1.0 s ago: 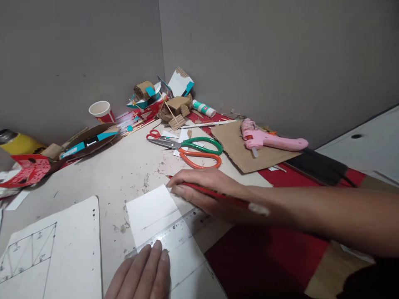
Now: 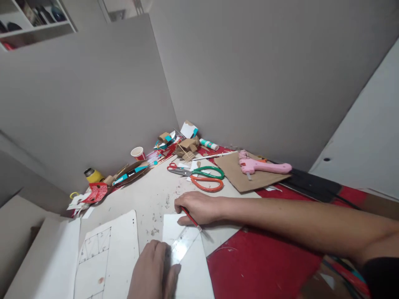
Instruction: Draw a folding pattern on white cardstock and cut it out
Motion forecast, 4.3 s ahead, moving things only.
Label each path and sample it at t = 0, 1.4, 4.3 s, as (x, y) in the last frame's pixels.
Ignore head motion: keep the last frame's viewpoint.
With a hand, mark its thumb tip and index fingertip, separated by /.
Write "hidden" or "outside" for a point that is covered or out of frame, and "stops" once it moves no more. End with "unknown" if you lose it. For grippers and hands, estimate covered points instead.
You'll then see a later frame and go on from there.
red pencil: (194, 222) (211, 175) hidden
clear plastic ruler: (181, 246) (175, 202) hidden
white cardstock strip: (188, 262) (188, 262) (182, 279)
left hand: (173, 263)/(172, 255) outside/(142, 293) outside/(174, 271)
right hand: (183, 223)/(180, 216) (190, 182)/(192, 185) unknown

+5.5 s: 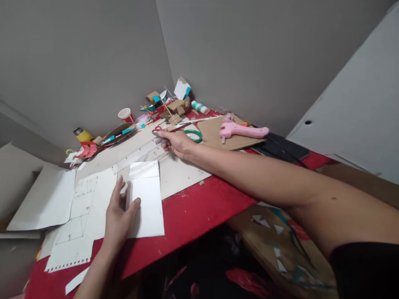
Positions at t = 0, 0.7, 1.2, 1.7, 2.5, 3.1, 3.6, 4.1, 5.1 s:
red pencil: (182, 125) (175, 129) (176, 132) (176, 133) (168, 141) (167, 144) (174, 124) (162, 144) (167, 142)
clear plastic ruler: (141, 151) (132, 151) (137, 136) (136, 146) (142, 167) (138, 170) (135, 169) (138, 173) (136, 168)
white cardstock strip: (145, 198) (153, 204) (153, 202) (149, 195) stops
left hand: (139, 197)/(122, 178) (121, 182)/(117, 176) (146, 197)/(143, 175) (136, 189)/(129, 170) (128, 187)/(128, 173) (127, 188)/(125, 177) (124, 181)/(123, 196) (126, 185)/(136, 196) (133, 176)/(130, 190)
right hand: (157, 132)/(156, 135) (156, 135)/(155, 133) (159, 139)/(156, 134) (159, 141)/(156, 137) (149, 151)/(151, 152) (146, 153)/(152, 155) (156, 127)/(161, 138) (140, 153)/(147, 161) (146, 144)/(149, 152)

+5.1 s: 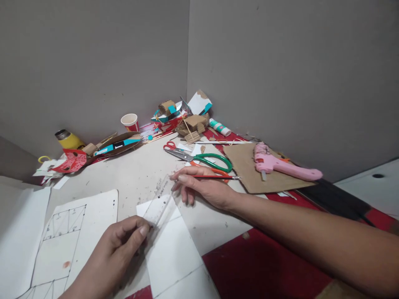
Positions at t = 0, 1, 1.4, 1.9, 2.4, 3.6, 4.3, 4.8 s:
red pencil: (206, 177) (200, 198) (212, 194) (207, 191) (206, 193) (190, 185) (181, 179) (177, 180)
clear plastic ruler: (156, 211) (168, 222) (158, 199) (158, 195) (155, 202) (139, 198) (149, 196) (149, 195)
left hand: (151, 225)/(145, 248) (128, 209)/(140, 196) (119, 187)/(105, 166) (140, 201)/(142, 198) (149, 213)/(149, 199) (118, 198)/(101, 172) (133, 203)/(137, 197) (135, 205)/(136, 199)
right hand: (175, 176)/(172, 183) (173, 221)/(166, 209) (176, 203)/(168, 197) (181, 185)/(172, 186) (178, 188)/(170, 187) (172, 188)/(166, 192) (166, 186)/(162, 189) (162, 185)/(158, 185)

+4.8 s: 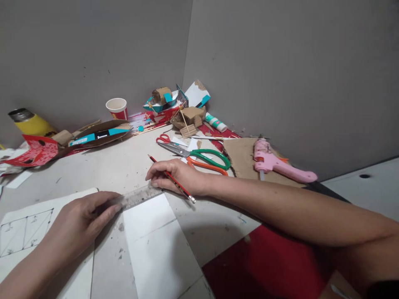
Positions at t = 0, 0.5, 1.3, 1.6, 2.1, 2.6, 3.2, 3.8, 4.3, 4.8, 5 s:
red pencil: (171, 179) (172, 181) (172, 182) (172, 182) (171, 181) (179, 172) (185, 197) (186, 201) stops
left hand: (119, 209)/(121, 201) (119, 206)/(125, 198) (118, 207)/(128, 195) stops
right hand: (154, 184)/(149, 184) (152, 186)/(149, 186) (152, 186)/(150, 186) (153, 186)/(150, 187) (154, 185)/(151, 185) (154, 167)/(146, 159) (152, 205)/(154, 204) (157, 206)/(155, 208) stops

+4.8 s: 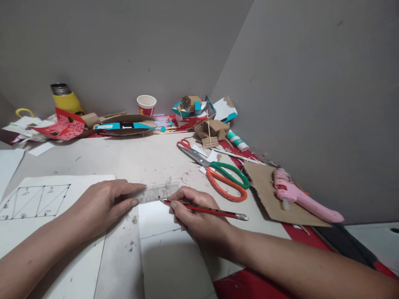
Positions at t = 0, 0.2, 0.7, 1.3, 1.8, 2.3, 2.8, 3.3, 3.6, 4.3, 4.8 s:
red pencil: (204, 209) (206, 209) (204, 207) (205, 207) (251, 187) (244, 184) (241, 185) (240, 183) (239, 183) (232, 199) (223, 212)
right hand: (172, 205)/(170, 208) (173, 205)/(171, 209) (173, 204)/(171, 209) (172, 205)/(172, 209) (209, 167)/(199, 166) (210, 174)/(190, 177) (207, 173)/(191, 177) (209, 170)/(192, 176) (212, 170)/(193, 175) (198, 195)/(189, 193) (189, 206)/(182, 208)

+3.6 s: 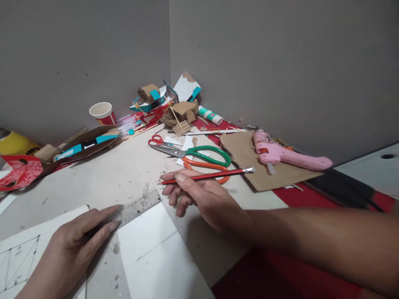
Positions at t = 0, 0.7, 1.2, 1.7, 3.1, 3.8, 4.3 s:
red pencil: (206, 176) (205, 196) (201, 212) (197, 214) (196, 217) (197, 214) (205, 206)
clear plastic ruler: (132, 211) (133, 211) (135, 211) (135, 211) (135, 211) (136, 210) (110, 219)
left hand: (115, 227)/(118, 211) (114, 228)/(120, 211) (114, 226)/(122, 210) (113, 225)/(122, 210) (114, 226)/(123, 210) (114, 226)/(123, 211) (88, 234)/(95, 219)
right hand: (172, 174)/(161, 181) (170, 204)/(160, 205) (167, 216)/(160, 222) (164, 216)/(157, 223) (164, 217)/(156, 223) (164, 217)/(157, 223) (164, 213)/(162, 215)

